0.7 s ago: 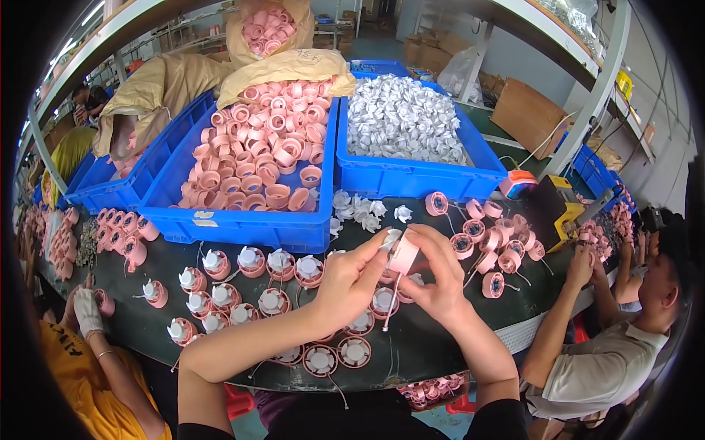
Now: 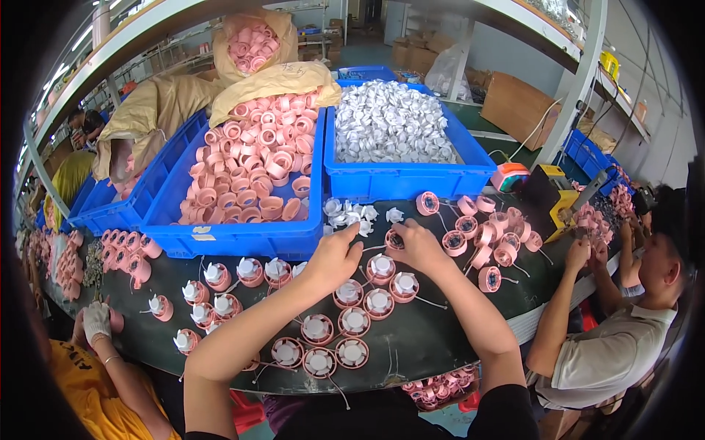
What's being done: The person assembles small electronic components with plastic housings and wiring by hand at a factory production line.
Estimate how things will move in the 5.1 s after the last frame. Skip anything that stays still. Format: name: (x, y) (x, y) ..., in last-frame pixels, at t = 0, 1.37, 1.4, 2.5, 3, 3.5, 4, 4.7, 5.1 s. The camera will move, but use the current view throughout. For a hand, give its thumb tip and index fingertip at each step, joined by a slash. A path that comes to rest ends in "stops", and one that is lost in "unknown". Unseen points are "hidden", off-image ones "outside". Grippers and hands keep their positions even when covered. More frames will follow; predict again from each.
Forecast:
pink motor housing with wire: (395, 239) (380, 250) stops
pink motor housing with wire: (427, 203) (408, 230) (405, 232) (405, 233) (417, 241) (418, 244) (408, 251) (435, 299) (409, 310)
white plastic fan impeller: hidden (390, 224) (389, 225) (395, 230) (402, 230) (403, 232) (397, 243) (435, 294) (411, 306)
left hand: (360, 245)/(357, 223) (389, 224)/(389, 212) (388, 225)/(387, 213) (388, 225)/(394, 216) (394, 233)/(396, 220) (391, 235)/(398, 217) (392, 240)/(398, 222) (381, 259)/(386, 252) (378, 226)/(380, 223)
right hand: (389, 254)/(394, 229) (401, 247)/(407, 215) (400, 248)/(405, 217) (401, 251)/(406, 217) (407, 257)/(417, 226) (409, 264)/(419, 235) (404, 264)/(408, 238) (431, 310)/(449, 300) (448, 259)/(450, 238)

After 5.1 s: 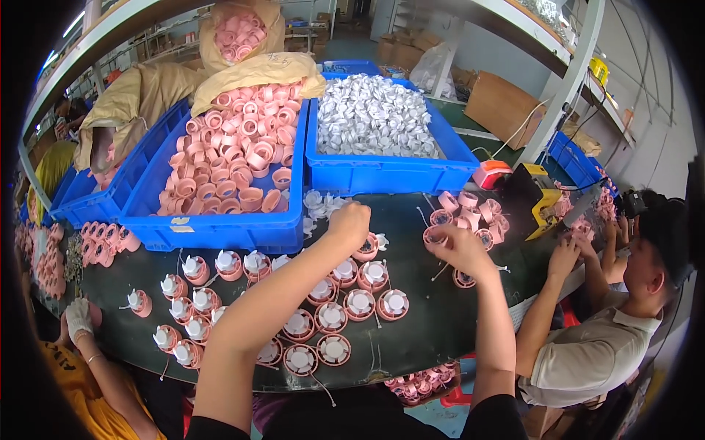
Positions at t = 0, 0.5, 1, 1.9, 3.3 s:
pink motor housing with wire: (436, 238) (424, 233) (408, 255) (392, 275) (377, 301)
pink motor housing with wire: (464, 277) (464, 277) (464, 277) (464, 277) (431, 265)
white plastic fan impeller: (381, 241) (390, 237) (382, 242) (378, 259) (378, 296)
left hand: (361, 222)/(362, 219) (389, 251)/(382, 236) (379, 245)/(392, 242) (373, 276)/(376, 248) (336, 236)/(336, 219)
right hand: (430, 255)/(432, 235) (411, 246)/(425, 218) (390, 274)/(412, 239) (378, 285)/(393, 250) (421, 278)/(431, 250)

